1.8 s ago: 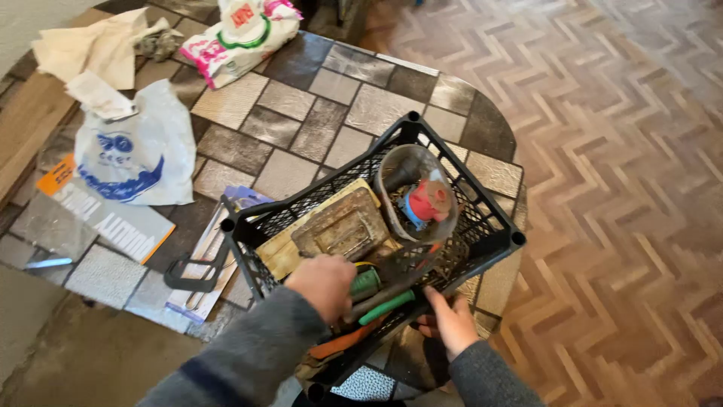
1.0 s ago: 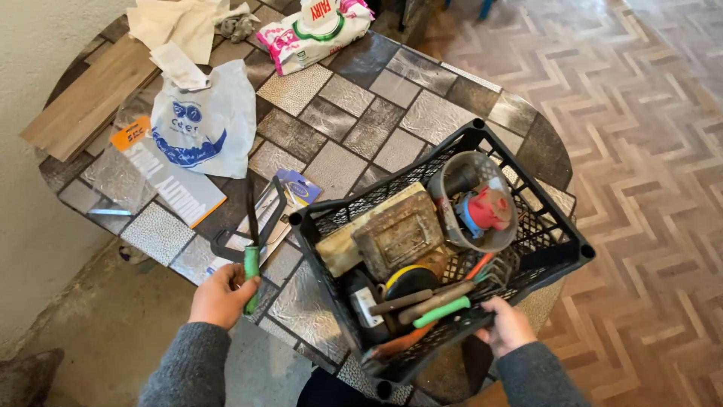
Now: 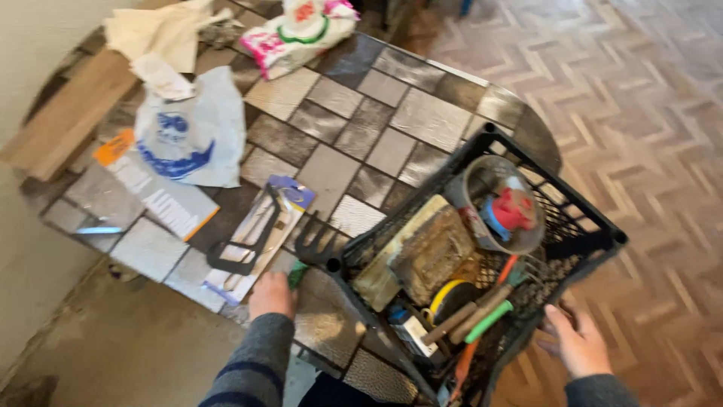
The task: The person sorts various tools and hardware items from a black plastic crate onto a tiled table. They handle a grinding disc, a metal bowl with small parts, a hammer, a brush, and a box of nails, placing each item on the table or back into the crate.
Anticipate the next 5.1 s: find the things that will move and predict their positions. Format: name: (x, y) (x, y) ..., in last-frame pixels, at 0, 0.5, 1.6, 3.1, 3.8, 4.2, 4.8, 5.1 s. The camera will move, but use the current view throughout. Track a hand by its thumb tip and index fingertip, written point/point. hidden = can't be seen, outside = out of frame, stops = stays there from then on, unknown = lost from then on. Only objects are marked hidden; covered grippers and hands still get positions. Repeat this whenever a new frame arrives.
black hand fork with dark green handle: (305, 256) (315, 257) (328, 260) (317, 264) stops
small rake with wooden handle: (495, 302) (495, 302) (512, 310) (280, 251) (302, 253) stops
left hand: (296, 294)/(283, 283) (301, 289)/(286, 276) (324, 302)/(316, 289) (274, 288)/(268, 283) (291, 282)/(285, 272) (293, 288)/(281, 271) (288, 289)/(284, 273) (317, 292)/(314, 270)
right hand: (552, 309)/(558, 301) (572, 308)/(576, 290) (528, 284)/(513, 291) (504, 319)/(501, 296) (537, 345)/(536, 325) (511, 334)/(504, 319) (474, 313)/(467, 309) (464, 321)/(454, 300)

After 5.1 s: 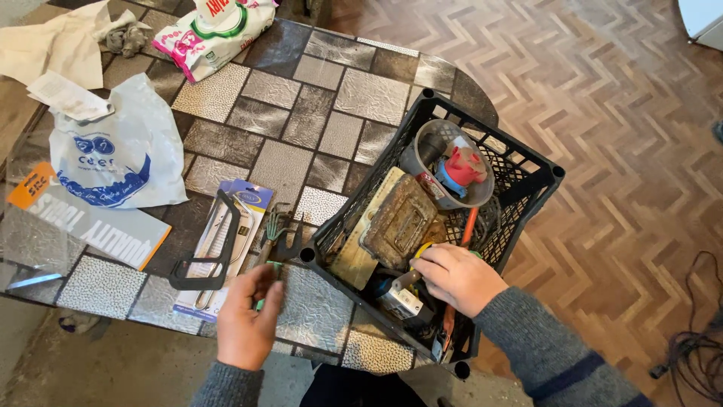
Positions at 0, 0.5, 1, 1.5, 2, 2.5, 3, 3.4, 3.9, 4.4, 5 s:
long rusty metal file: (424, 271) (426, 280) (425, 264) (268, 225) (261, 237) stops
left hand: (278, 289)/(271, 268) (355, 333)/(357, 331) (346, 348)/(345, 357) (236, 297)/(235, 285) (242, 291)/(232, 283) (241, 296)/(232, 278) (236, 304)/(229, 287) (237, 317)/(228, 303) (271, 303)/(265, 287) (286, 302)/(279, 285) (371, 318)/(360, 285)
right hand: (426, 281)/(414, 264) (392, 319)/(372, 313) (345, 339)/(340, 329) (446, 272)/(439, 251) (539, 256)/(539, 237) (489, 266)/(473, 253) (476, 270)/(456, 272) (469, 269)/(455, 274) (464, 260)/(451, 259) (473, 267)/(449, 267) (417, 292)/(409, 290)

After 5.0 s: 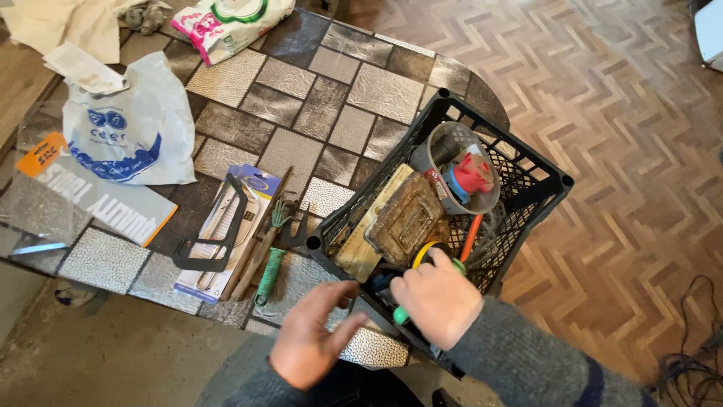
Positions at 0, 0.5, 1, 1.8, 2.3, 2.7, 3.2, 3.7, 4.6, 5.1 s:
claw cultivator with bright green handle: (452, 269) (413, 283) (254, 228) (268, 243) (271, 242) (294, 250) stops
round black and yellow tape measure: (432, 256) (432, 256) (432, 256) (432, 256) (430, 276) (432, 286) (451, 265) (535, 282) (554, 308) (546, 298)
left hand: (366, 320)/(358, 287) (366, 326)/(358, 294) (236, 279)/(238, 269) (249, 283)/(243, 278) (237, 303)/(228, 297) (209, 321)/(203, 314) (228, 311)/(223, 304) (418, 291)/(414, 265) (547, 250)/(524, 251) (506, 271)/(487, 268)
right hand: (413, 298)/(405, 296) (375, 305)/(372, 297) (451, 280)/(429, 250) (507, 293)/(498, 272) (445, 281)/(426, 248) (442, 282)/(428, 263) (465, 269)/(450, 252) (534, 310)/(528, 301) (542, 297)/(522, 269) (530, 305)/(523, 275)

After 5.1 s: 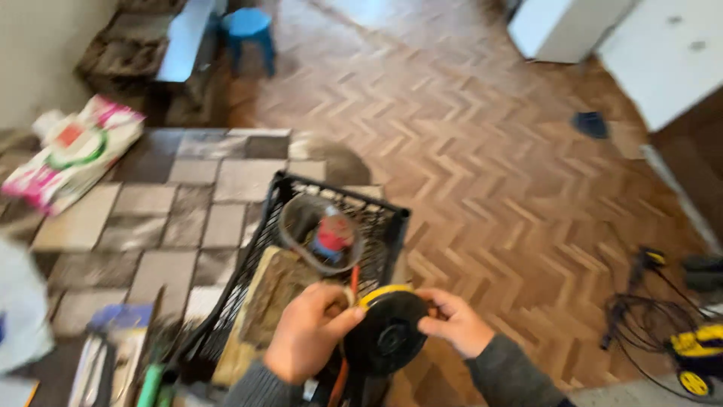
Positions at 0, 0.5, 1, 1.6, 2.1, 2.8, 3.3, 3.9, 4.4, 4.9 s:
black plastic crate: (307, 296) (307, 296) (307, 296) (307, 296) (307, 296) (307, 296) (307, 296) (307, 296) (307, 296) (335, 301)
round black and yellow tape measure: (385, 330) (432, 358) (424, 399) (432, 406) outside outside outside outside outside (194, 286)
right hand: (421, 326)/(413, 297) (456, 373)/(447, 341) outside/(462, 392) outside outside outside outside outside outside (406, 375)/(428, 353)

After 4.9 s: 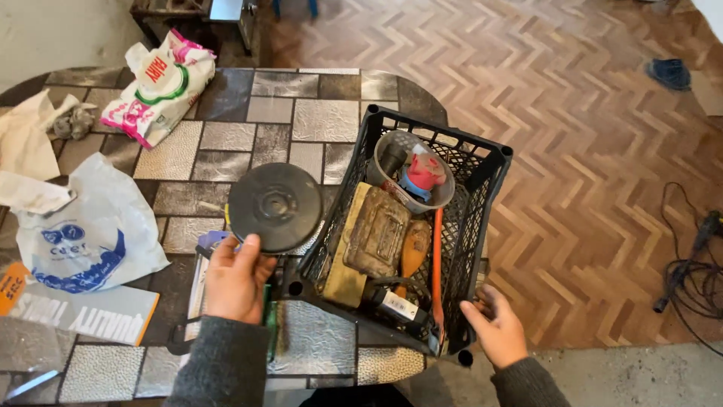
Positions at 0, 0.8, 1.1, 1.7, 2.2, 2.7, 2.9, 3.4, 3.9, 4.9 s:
black plastic crate: (401, 232) (421, 223) (414, 224) (411, 213) stops
round black and yellow tape measure: (275, 208) (285, 204) (298, 201) (307, 205) (301, 195) stops
clear plastic tub of small parts: (411, 172) (411, 172) (411, 172) (411, 172) (412, 154) (412, 140) (388, 170) (320, 224) (246, 226) (224, 172)
left hand: (255, 239)/(249, 236) (271, 223)/(268, 224) (287, 215)/(284, 219) (302, 227)/(293, 227) (274, 257)/(271, 248) (301, 233)/(301, 222) (318, 218)/(306, 198) (276, 262)/(266, 229) (202, 259)/(201, 238) (187, 185)/(190, 185)
right hand: (467, 303)/(485, 287) (484, 271)/(482, 262) (478, 271)/(476, 261) (457, 206)/(470, 192) (442, 182)/(445, 181) (457, 165)/(461, 161) (443, 181)/(446, 179) (387, 217)/(393, 216) (370, 247)/(382, 239) (388, 279)/(398, 270)

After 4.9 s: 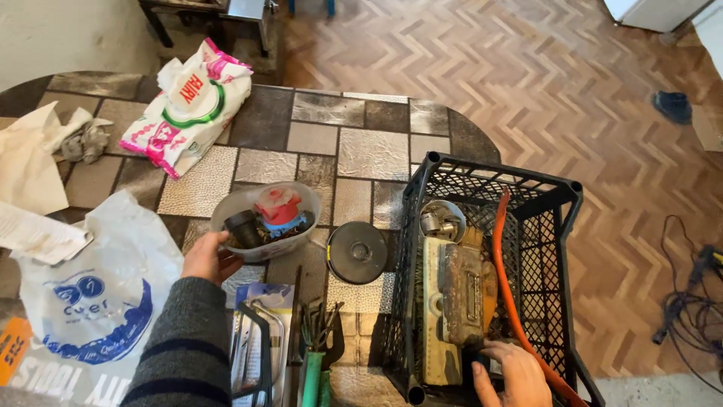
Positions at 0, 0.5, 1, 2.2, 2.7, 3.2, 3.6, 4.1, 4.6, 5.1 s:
orange bow saw frame: (512, 311) (512, 311) (512, 311) (630, 382) outside outside outside outside (200, 351) (200, 345)
left hand: (224, 236)/(225, 234) (214, 232)/(216, 232) (250, 272)/(222, 260) (380, 349)/(375, 333) (464, 375)/(460, 362) (496, 369)/(488, 354) (329, 384)/(322, 374) (192, 387)/(190, 373) (210, 346)/(211, 340) (207, 345)/(208, 346)
right hand: (476, 364)/(482, 350) (481, 370)/(487, 354) (482, 382)/(485, 369) (597, 389)/(593, 376) outside/(715, 400) outside/(705, 402) (571, 398)/(567, 360) (530, 371)/(543, 341) (519, 365)/(531, 341) (517, 364)/(527, 347)

